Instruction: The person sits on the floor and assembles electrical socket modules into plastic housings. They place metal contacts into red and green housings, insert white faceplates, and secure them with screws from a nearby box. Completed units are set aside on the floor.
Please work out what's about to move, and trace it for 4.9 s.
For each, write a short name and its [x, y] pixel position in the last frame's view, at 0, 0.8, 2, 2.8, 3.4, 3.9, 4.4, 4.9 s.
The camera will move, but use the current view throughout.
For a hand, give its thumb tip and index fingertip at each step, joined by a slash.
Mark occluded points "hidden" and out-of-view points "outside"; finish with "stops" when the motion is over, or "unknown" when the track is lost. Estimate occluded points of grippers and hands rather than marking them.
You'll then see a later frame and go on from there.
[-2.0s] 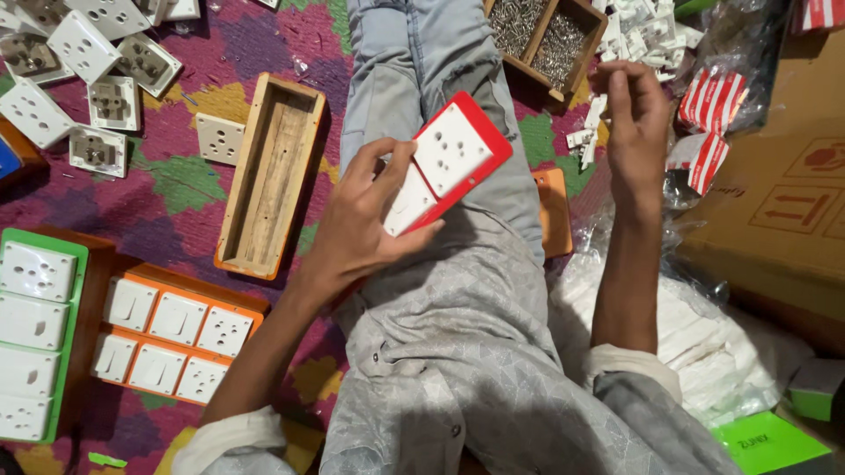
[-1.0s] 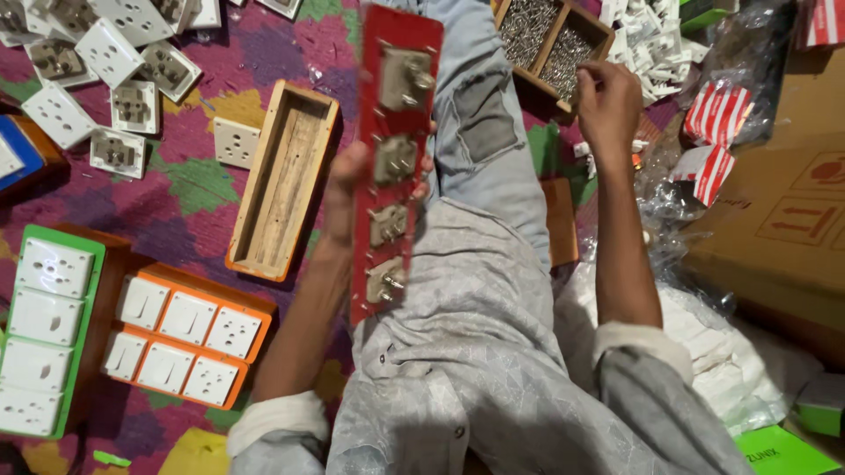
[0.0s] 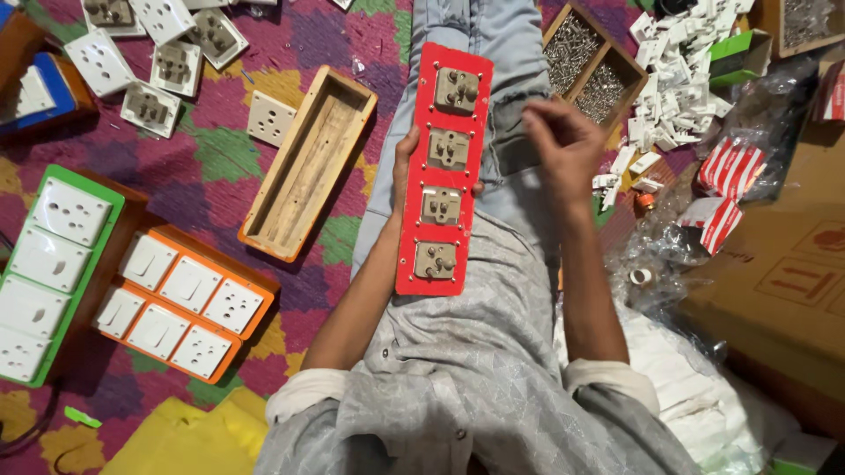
right hand: [529, 119]/[533, 106] [476, 126]/[480, 117] [486, 134]/[487, 121] [487, 138]/[491, 126] [482, 128]/[484, 119] [483, 130]/[489, 123] [477, 146]/[481, 125] [478, 146]/[485, 126]

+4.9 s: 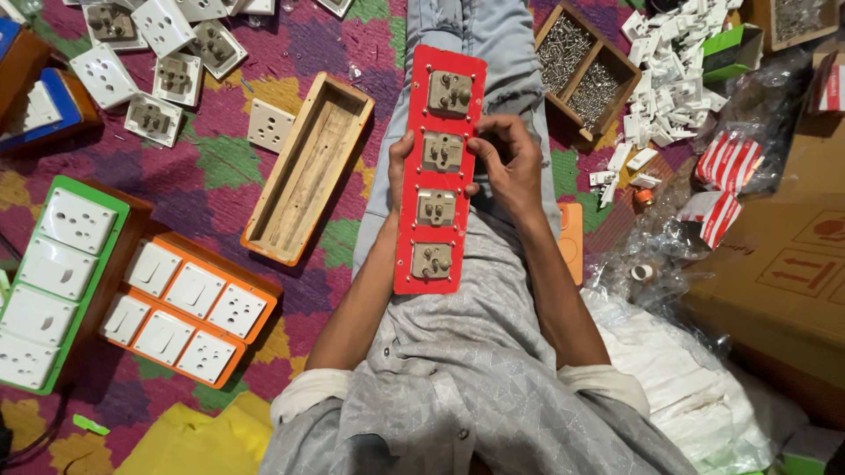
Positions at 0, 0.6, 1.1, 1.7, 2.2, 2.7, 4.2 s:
red faceplate with white switches and sockets: [440, 174] [438, 174] [438, 174] [443, 178] [489, 161] [446, 183] [316, 203]
left hand: [404, 132]/[453, 125] [402, 131]/[453, 121] [401, 131]/[451, 118] [390, 141]/[460, 130] [399, 238]/[377, 207] [378, 256]/[361, 223] [343, 201]/[299, 174]
right hand: [470, 140]/[477, 121] [470, 140]/[470, 125] [481, 143]/[483, 127] [460, 261]/[463, 239] [600, 171]/[571, 148] [554, 173]/[521, 158] [445, 272]/[427, 258]

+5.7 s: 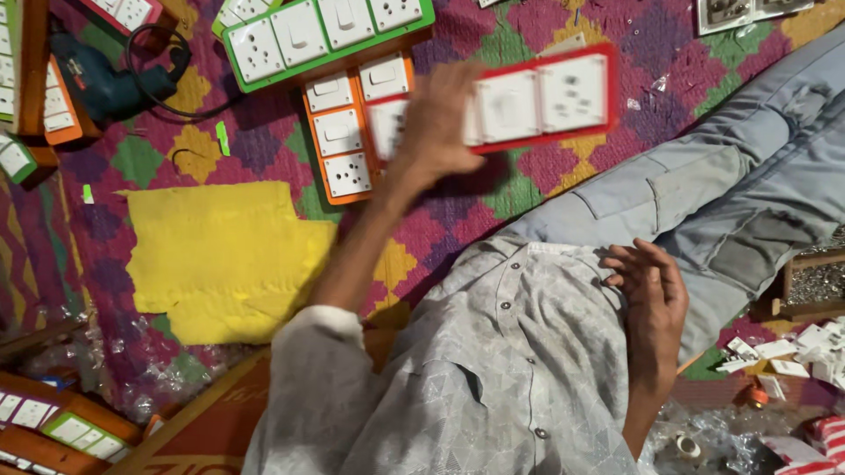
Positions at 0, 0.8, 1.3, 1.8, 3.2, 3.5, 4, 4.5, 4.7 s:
red faceplate with white switches and sockets: [486, 111] [300, 97] [313, 108] [313, 108] [337, 102] [342, 91] stops
wooden box with orange edges: [486, 127] [315, 120] hidden hidden hidden hidden hidden hidden hidden
left hand: [476, 158]/[480, 70] [343, 72]/outside [374, 26]/outside [361, 19]/outside [246, 65]/[226, 84] [293, 43]/[197, 29] unknown
right hand: [653, 264]/[639, 243] [619, 252]/[605, 230] [632, 262]/[617, 241] [630, 258]/[618, 238] stops

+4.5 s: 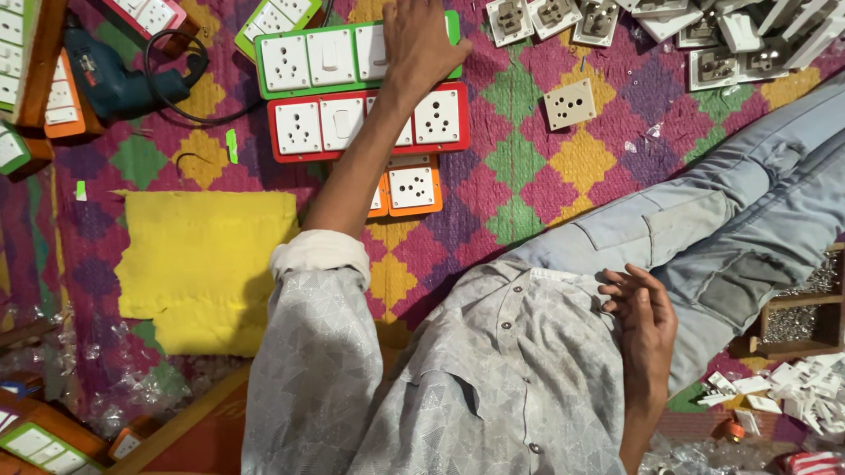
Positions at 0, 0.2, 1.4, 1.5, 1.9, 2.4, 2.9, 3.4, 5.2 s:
green switchboard with white switches: [358, 54] [357, 54] [331, 41] stops
left hand: [469, 43]/outside [465, 40]/outside [566, 206]/[576, 158] [564, 205]/[575, 159] [572, 196]/[584, 155] [571, 199]/[582, 161] [587, 159]/[601, 115] outside outside
right hand: [643, 288]/[630, 268] [643, 288]/[629, 267] [654, 283]/[652, 266] [649, 280]/[656, 265] [651, 274]/[645, 266] [666, 272]/[650, 262] outside outside outside

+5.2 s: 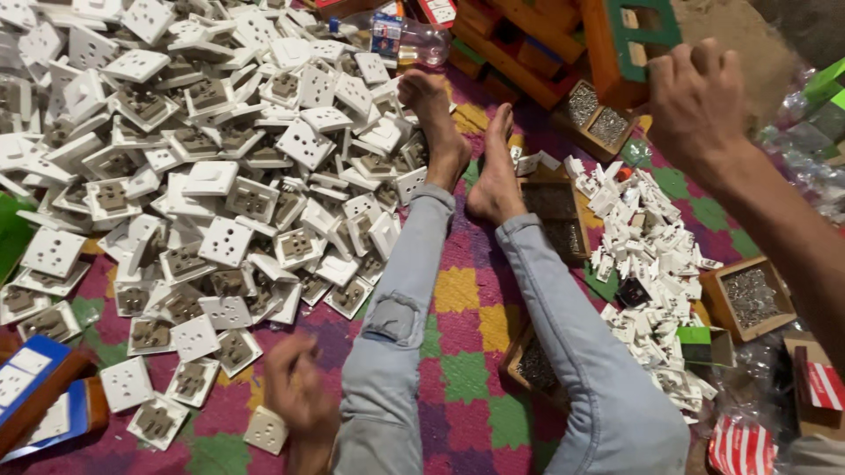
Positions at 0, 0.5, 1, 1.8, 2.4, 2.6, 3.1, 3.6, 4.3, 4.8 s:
dark green faceplate: [644, 29] [667, 19] [680, 113] [717, 279] [757, 460] outside outside outside outside outside
varnished wooden box: [605, 50] [624, 54] [629, 134] [667, 280] [707, 435] outside outside outside outside outside
right hand: [638, 98]/[668, 83] [675, 99]/[684, 78] [716, 185]/[708, 167] [471, 389]/[466, 369] outside outside outside outside outside outside

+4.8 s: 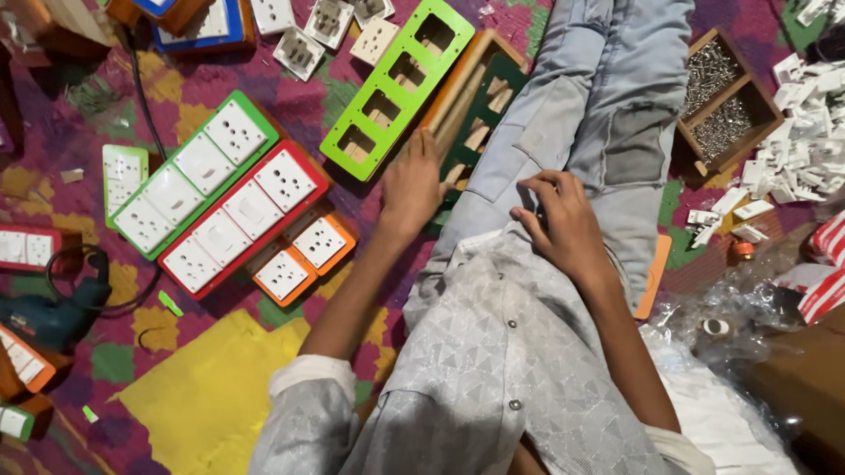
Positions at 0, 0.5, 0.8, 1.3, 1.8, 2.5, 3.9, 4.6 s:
dark green faceplate: [478, 136] [479, 120] [551, 119] [687, 168] [616, 153] [630, 172] [641, 190] [642, 195]
white socket module: hidden hidden hidden hidden hidden outside [573, 178] [579, 185]
left hand: [446, 183]/[427, 136] [440, 161]/[431, 155] [474, 155]/[468, 137] [594, 172]/[611, 151] [609, 147]/[616, 147] [573, 143]/[583, 174] [580, 190]/[582, 169] [579, 188]/[590, 168]
right hand: [517, 212]/[528, 185] [523, 205]/[531, 183] [581, 140]/[668, 88] [770, 137]/[815, 117] outside outside [694, 93]/[709, 89] [648, 152]/[651, 149]

